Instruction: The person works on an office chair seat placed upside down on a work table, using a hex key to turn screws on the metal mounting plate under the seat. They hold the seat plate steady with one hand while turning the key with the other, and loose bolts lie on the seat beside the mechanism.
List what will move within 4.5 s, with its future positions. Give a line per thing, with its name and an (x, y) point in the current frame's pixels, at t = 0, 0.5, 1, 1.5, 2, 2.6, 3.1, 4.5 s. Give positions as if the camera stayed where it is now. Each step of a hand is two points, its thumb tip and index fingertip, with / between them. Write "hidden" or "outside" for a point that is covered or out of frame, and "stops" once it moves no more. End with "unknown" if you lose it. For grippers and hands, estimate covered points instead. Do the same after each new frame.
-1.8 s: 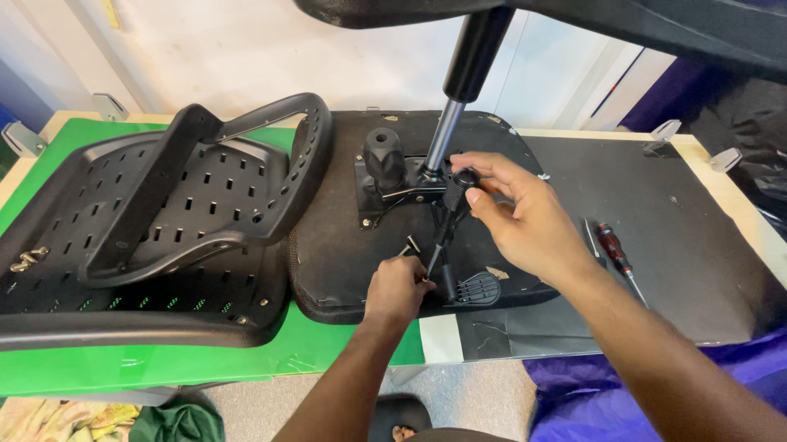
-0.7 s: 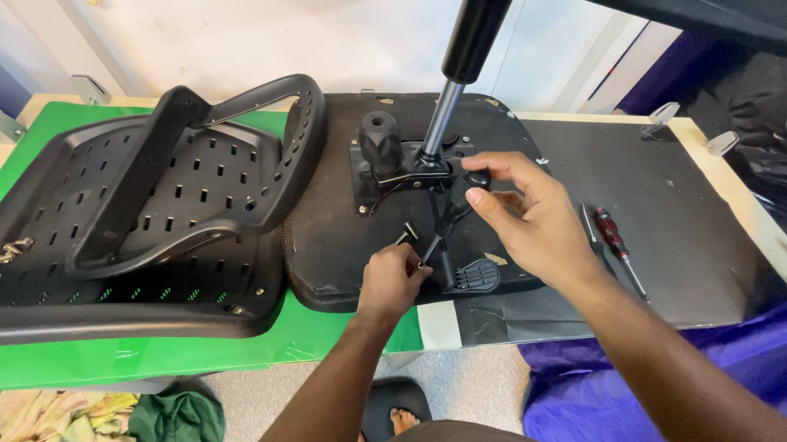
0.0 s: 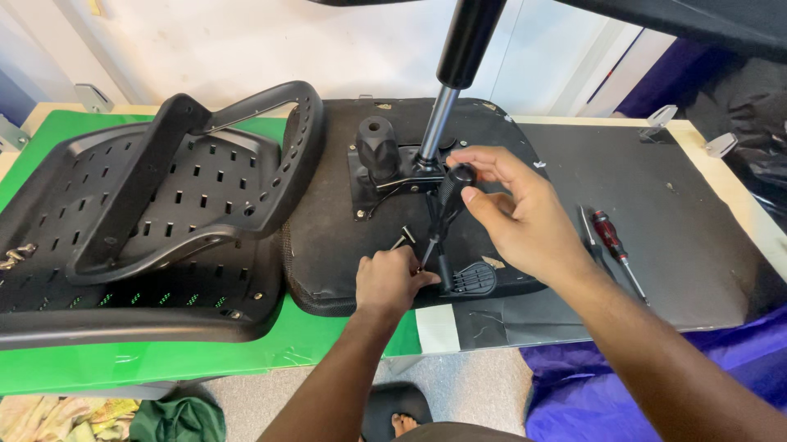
left hand: (438, 280)/(414, 273) (423, 279)/(420, 270) (426, 274)/(411, 273) (424, 275)/(416, 268) (422, 274)/(423, 263) (423, 276)/(415, 271) (436, 281)/(415, 275) (427, 270)/(409, 269)
right hand: (466, 193)/(454, 162) (472, 195)/(459, 164) (468, 191)/(470, 154) (465, 195)/(456, 172) (467, 194)/(461, 168) (461, 196)/(458, 168) (463, 192)/(478, 165) (468, 211)/(476, 186)

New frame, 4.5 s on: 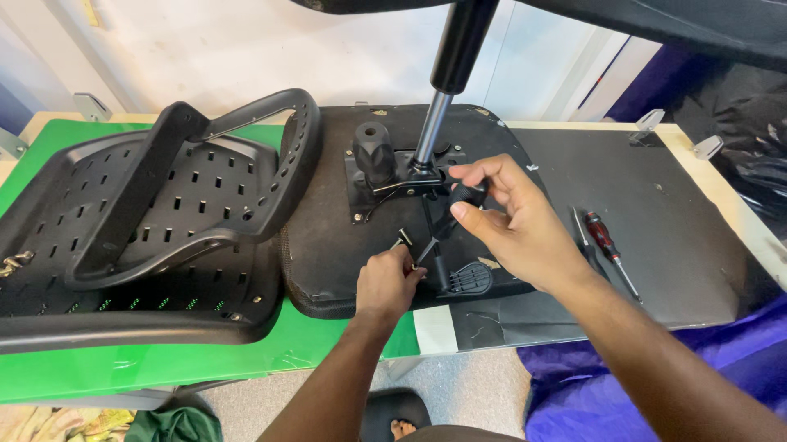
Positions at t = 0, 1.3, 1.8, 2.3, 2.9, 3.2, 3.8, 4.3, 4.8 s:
large black-handled screwdriver: (448, 221) hidden hidden hidden (593, 234) (585, 231) (557, 226) (548, 230) (560, 220)
metal bolt: hidden (391, 257) (390, 256) (398, 257) (407, 257) stops
left hand: (423, 273)/(406, 272) (397, 262)/(388, 249) (397, 266)/(388, 251) (427, 258)/(418, 244) (509, 245)/(513, 241) (518, 248)/(534, 239) (519, 255)/(527, 249) (521, 258)/(515, 254) (553, 239)/(553, 228)

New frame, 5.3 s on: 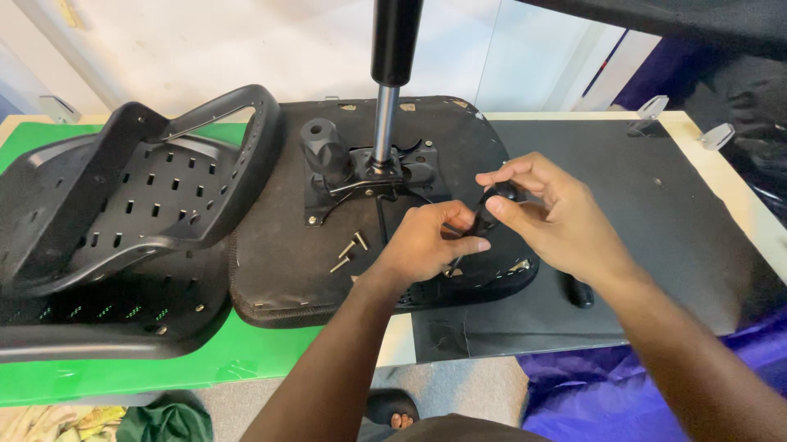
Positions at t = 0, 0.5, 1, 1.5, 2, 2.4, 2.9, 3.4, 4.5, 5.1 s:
left hand: (484, 247)/(470, 234) (478, 248)/(461, 237) (481, 260)/(456, 234) (479, 251)/(467, 238) (476, 250)/(471, 234) (481, 247)/(472, 237) (477, 248)/(470, 237) (483, 248)/(457, 236) (475, 248)/(466, 234) (480, 251)/(483, 214)
right hand: (493, 200)/(492, 182) (491, 206)/(484, 185) (493, 213)/(475, 195) (499, 211)/(482, 185) (493, 200)/(485, 183) (497, 200)/(489, 178) (498, 200)/(494, 188) (490, 199)/(479, 184) (517, 194)/(489, 187) (495, 206)/(473, 186)

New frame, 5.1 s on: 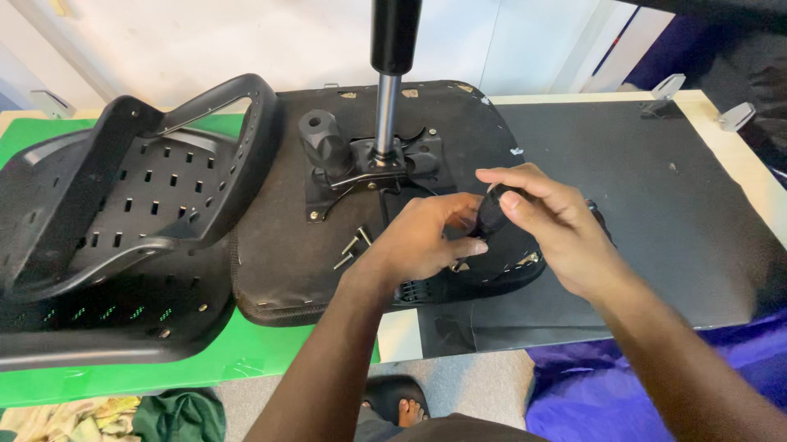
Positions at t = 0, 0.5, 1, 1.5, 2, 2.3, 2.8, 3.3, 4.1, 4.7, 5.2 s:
left hand: (487, 249)/(489, 209) (490, 247)/(469, 235) (491, 247)/(487, 222) (497, 244)/(471, 232) (489, 248)/(474, 237) (493, 250)/(466, 235) (490, 251)/(472, 238) (493, 245)/(484, 225) (490, 245)/(472, 235) (491, 246)/(469, 239) (491, 247)/(484, 223)
right hand: (502, 201)/(478, 180) (523, 195)/(502, 184) (513, 203)/(497, 190) (511, 196)/(505, 181) (515, 199)/(500, 182) (510, 195)/(501, 184) (512, 198)/(502, 177) (504, 193)/(491, 183) (508, 191)/(492, 183) (507, 189)/(503, 173) (505, 193)/(496, 180)

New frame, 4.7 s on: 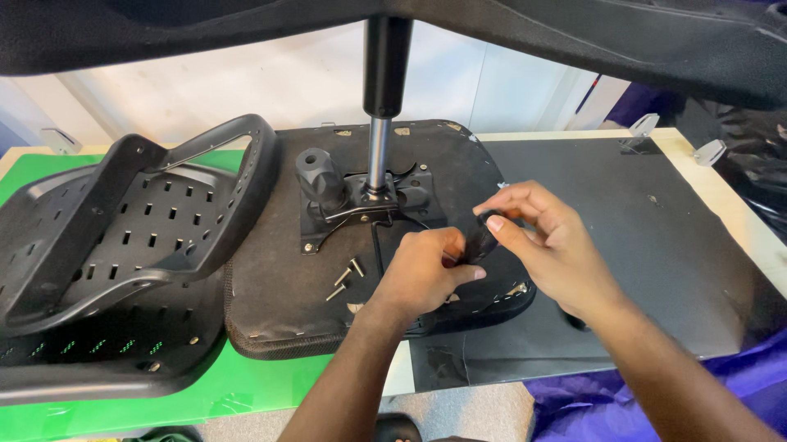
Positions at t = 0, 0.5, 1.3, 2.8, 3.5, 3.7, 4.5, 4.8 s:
left hand: (480, 275)/(459, 268) (480, 276)/(473, 253) (478, 275)/(470, 265) (463, 278)/(449, 267) (475, 282)/(467, 270) (483, 279)/(466, 267) (479, 280)/(450, 264) (471, 275)/(468, 256)
right hand: (493, 221)/(489, 206) (491, 225)/(482, 213) (493, 231)/(482, 214) (484, 229)/(471, 203) (482, 231)/(469, 213) (487, 228)/(481, 209) (485, 224)/(482, 218) (492, 222)/(476, 217)

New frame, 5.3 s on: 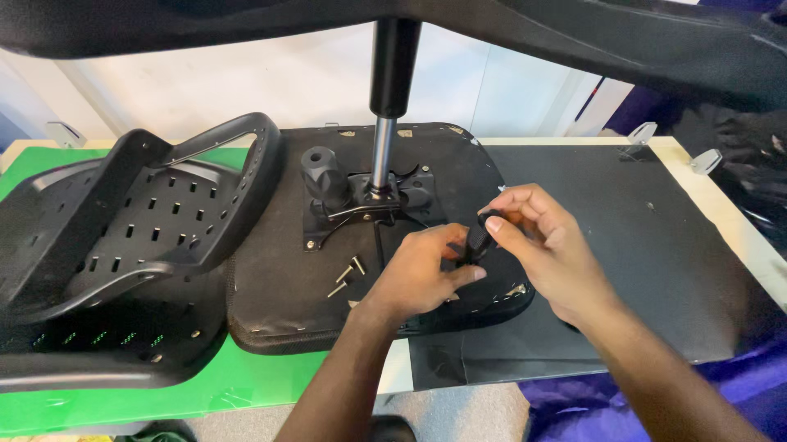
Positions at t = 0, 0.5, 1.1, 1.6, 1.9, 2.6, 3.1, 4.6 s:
left hand: (478, 276)/(474, 250) (477, 280)/(456, 263) (482, 280)/(453, 260) (481, 280)/(455, 263) (474, 278)/(471, 257) (482, 275)/(478, 257) (487, 286)/(473, 262) (473, 278)/(466, 266)
right hand: (492, 224)/(490, 211) (488, 226)/(474, 215) (487, 227)/(478, 217) (489, 225)/(481, 218) (489, 227)/(473, 213) (493, 225)/(476, 214) (491, 227)/(484, 222) (490, 234)/(479, 210)

